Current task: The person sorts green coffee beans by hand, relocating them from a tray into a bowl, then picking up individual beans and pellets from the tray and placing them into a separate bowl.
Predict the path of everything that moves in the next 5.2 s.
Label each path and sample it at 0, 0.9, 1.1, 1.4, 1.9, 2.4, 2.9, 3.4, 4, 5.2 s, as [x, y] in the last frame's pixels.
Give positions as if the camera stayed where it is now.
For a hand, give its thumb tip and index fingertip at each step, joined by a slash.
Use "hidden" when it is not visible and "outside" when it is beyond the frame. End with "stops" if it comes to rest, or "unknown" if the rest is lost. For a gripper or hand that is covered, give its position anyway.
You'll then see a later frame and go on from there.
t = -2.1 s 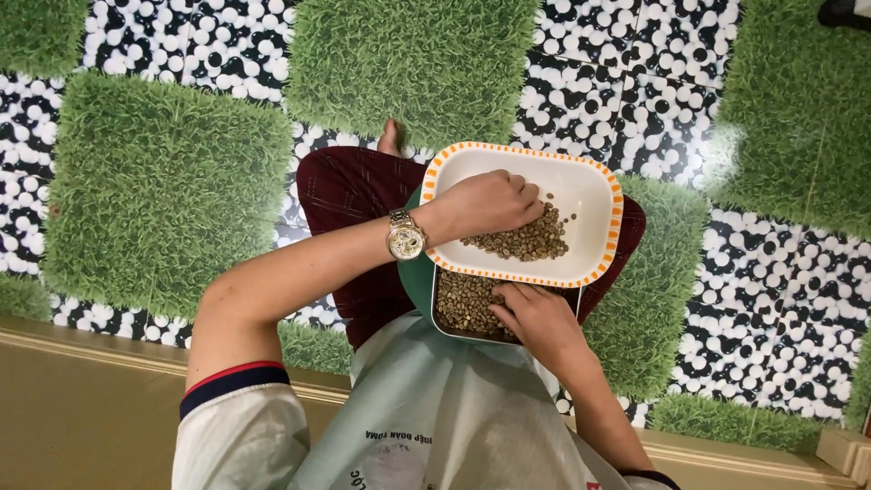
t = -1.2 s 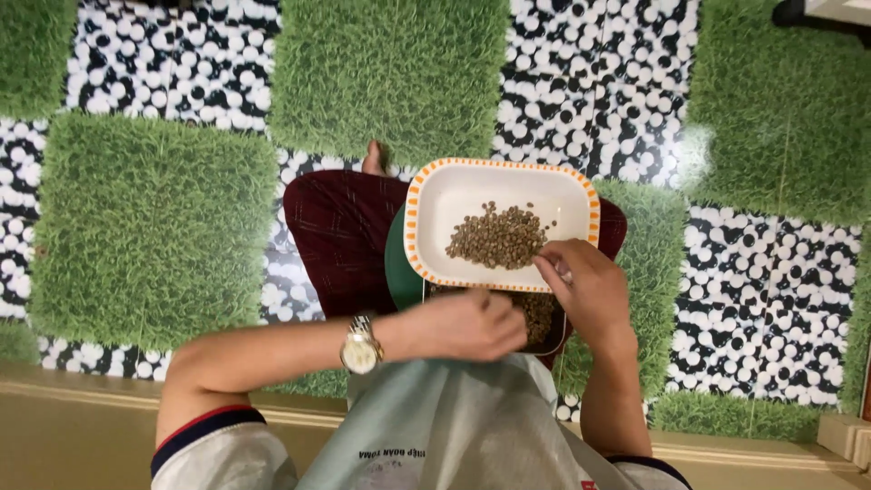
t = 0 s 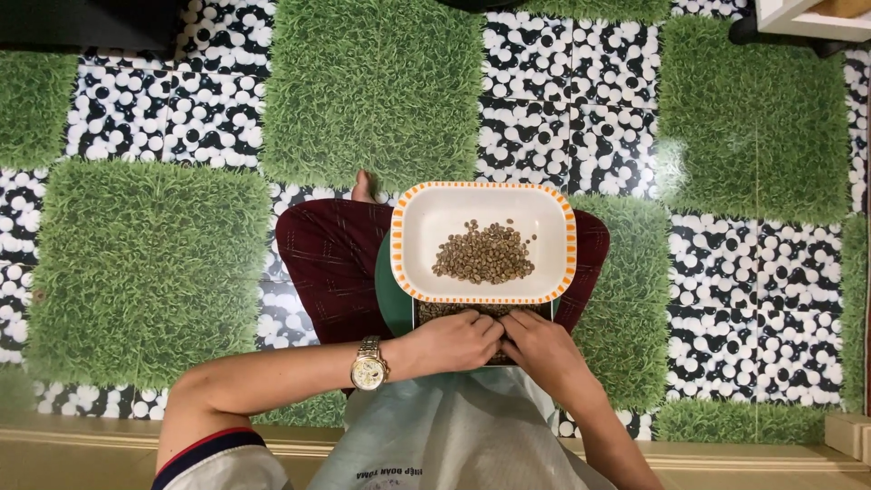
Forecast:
left hand: [482, 337]/[482, 334] [488, 269]/[493, 264] [483, 246]/[491, 242] [480, 242]/[484, 240] [478, 239]/[481, 237] [471, 237]/[478, 240] [492, 247]/[498, 250] [488, 245]/[493, 246] [479, 294]/[486, 289] [461, 341]/[466, 333]
right hand: [503, 344]/[505, 330] [497, 338]/[494, 330] [488, 340]/[487, 336] [504, 306]/[500, 300] [488, 324]/[490, 315] [467, 344]/[467, 324] [464, 337]/[468, 329] [484, 335]/[481, 329] [508, 321]/[511, 315] [485, 340]/[491, 334]

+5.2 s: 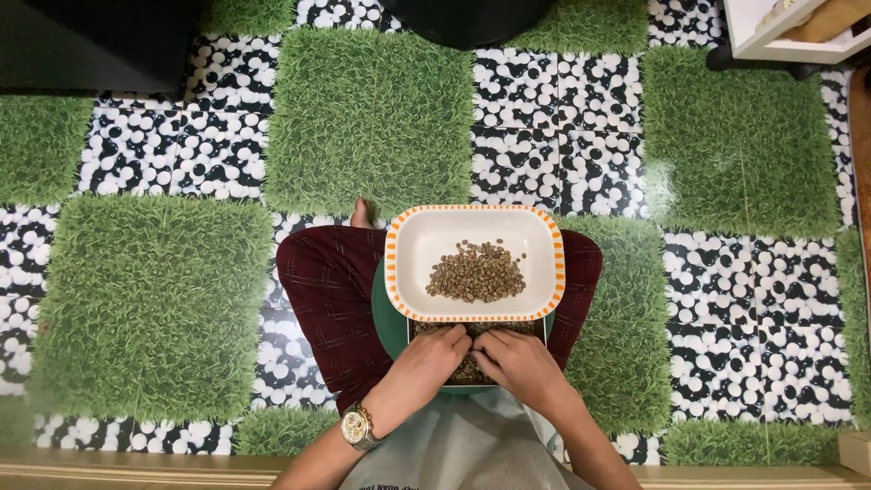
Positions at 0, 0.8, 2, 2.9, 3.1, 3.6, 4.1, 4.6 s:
left hand: [454, 357]/[459, 349] [464, 362]/[459, 363] [435, 289]/[436, 281] [376, 241]/[383, 233] [387, 260]/[393, 243] [405, 280]/[394, 244] [392, 279]/[385, 250] [417, 346]/[415, 345]
right hand: [477, 356]/[483, 350] [501, 314]/[501, 313] [475, 362]/[476, 349] [476, 362]/[474, 350] [478, 360]/[478, 355] [479, 363]/[477, 342] [467, 357]/[467, 347] [477, 362]/[481, 356]

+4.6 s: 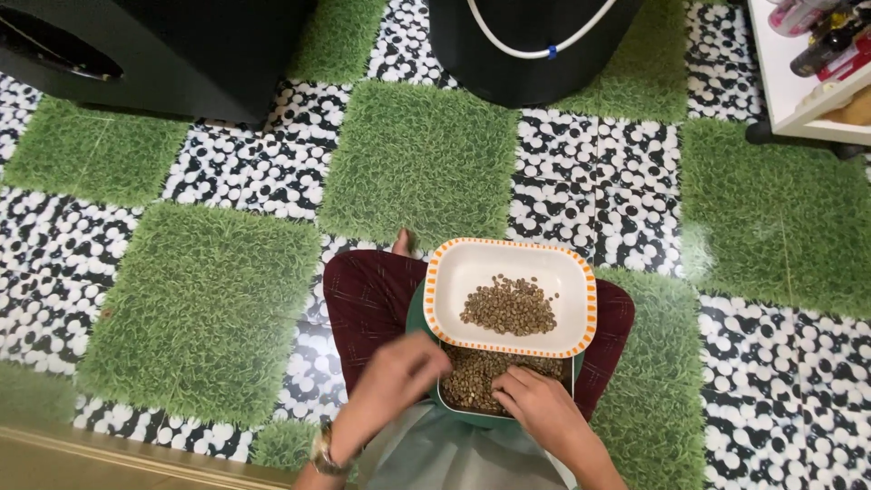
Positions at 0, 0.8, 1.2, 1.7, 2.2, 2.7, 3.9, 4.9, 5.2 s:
green coffee bean: hidden [497, 385] [514, 345] hidden hidden hidden hidden hidden hidden
left hand: [444, 367]/[442, 366] [477, 389]/[483, 381] [473, 392]/[482, 384] [492, 401]/[483, 391] [497, 404]/[498, 362] [470, 392]/[477, 354] [479, 403]/[490, 391] [502, 391]/[504, 384] [502, 376]/[506, 365]
right hand: [496, 395]/[501, 390] [501, 393]/[504, 389] [517, 353]/[516, 344] [529, 396]/[531, 373] [511, 400]/[515, 363] [503, 406]/[521, 355] [506, 402]/[501, 388] [506, 398]/[508, 388] [508, 389]/[511, 373]

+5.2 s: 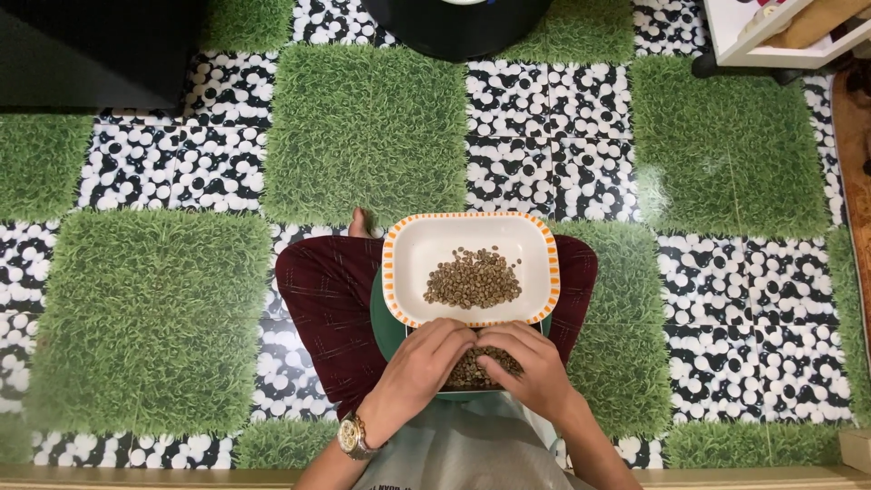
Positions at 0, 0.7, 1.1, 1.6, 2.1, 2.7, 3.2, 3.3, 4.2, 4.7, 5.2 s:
green coffee bean: [474, 340] [438, 302] [433, 302] hidden hidden hidden hidden hidden hidden hidden hidden
green coffee bean: hidden hidden hidden [476, 357] [481, 332] [497, 296] hidden hidden hidden hidden hidden
left hand: [470, 349]/[473, 337] [434, 308]/[436, 299] [431, 308]/[431, 302] [464, 359]/[459, 354] [473, 367]/[464, 355] [466, 368]/[465, 364] [471, 363]/[469, 357] [468, 356]/[466, 350] [438, 286]/[446, 266] [441, 286]/[446, 271] [475, 361]/[476, 352]
right hand: [479, 359]/[481, 343] [480, 361]/[481, 344] [480, 366]/[481, 349] [480, 364]/[482, 357] [487, 338]/[486, 326] [502, 302]/[502, 293] [499, 309]/[499, 301] [496, 324]/[496, 318] [476, 366]/[478, 351] [477, 362]/[479, 355] [508, 332]/[505, 326]

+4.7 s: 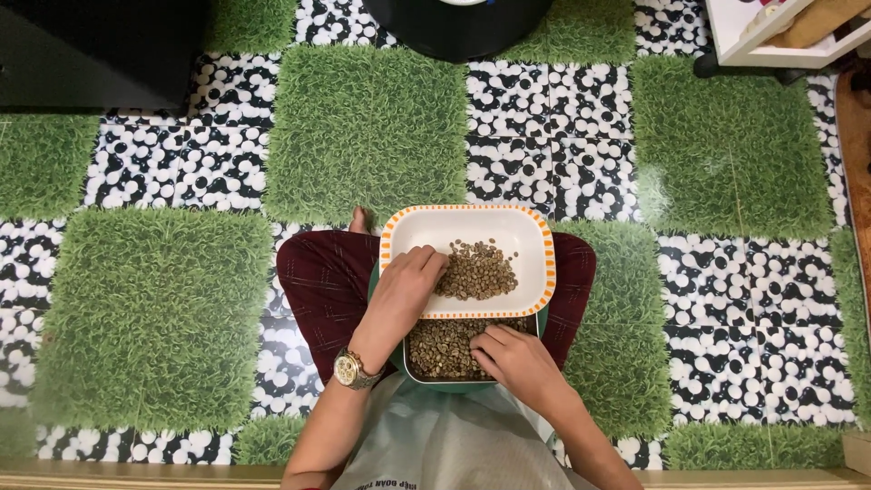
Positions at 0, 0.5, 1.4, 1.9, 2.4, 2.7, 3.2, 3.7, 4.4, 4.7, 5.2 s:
left hand: [439, 278]/[444, 263] [473, 351]/[474, 343] [489, 374]/[498, 342] [485, 375]/[497, 337] [478, 380]/[495, 339] [477, 383]/[494, 342] [474, 377]/[494, 340] [476, 375]/[492, 337] [467, 352]/[479, 332] [465, 343]/[467, 334] [463, 338]/[459, 328]
right hand: [476, 353]/[478, 347] [506, 323]/[503, 317] [490, 150]/[494, 139] [469, 125]/[471, 113] [482, 179]/[486, 175] [483, 194]/[489, 193] unknown

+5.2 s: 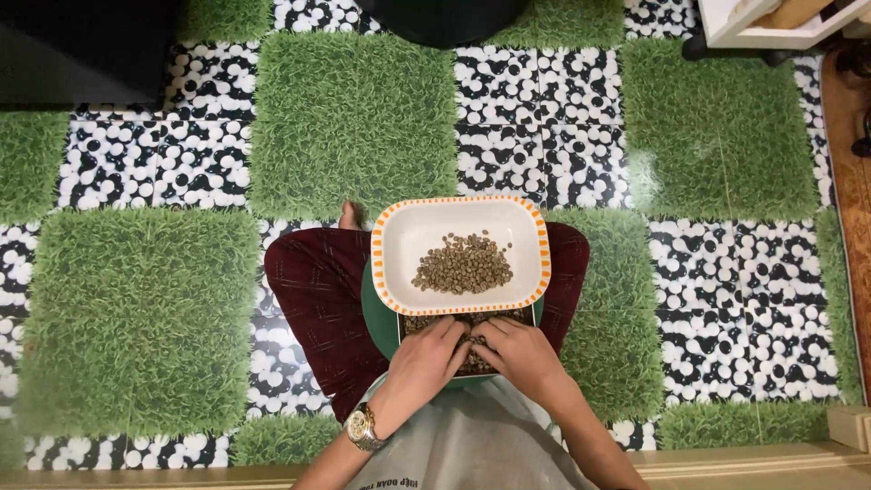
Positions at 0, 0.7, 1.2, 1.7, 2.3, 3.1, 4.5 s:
right hand: [476, 348]/[479, 336] [474, 344]/[478, 336] [473, 340]/[479, 334] [475, 337]/[480, 334] [476, 339]/[479, 334] [485, 315]/[486, 306] [476, 344]/[479, 335]

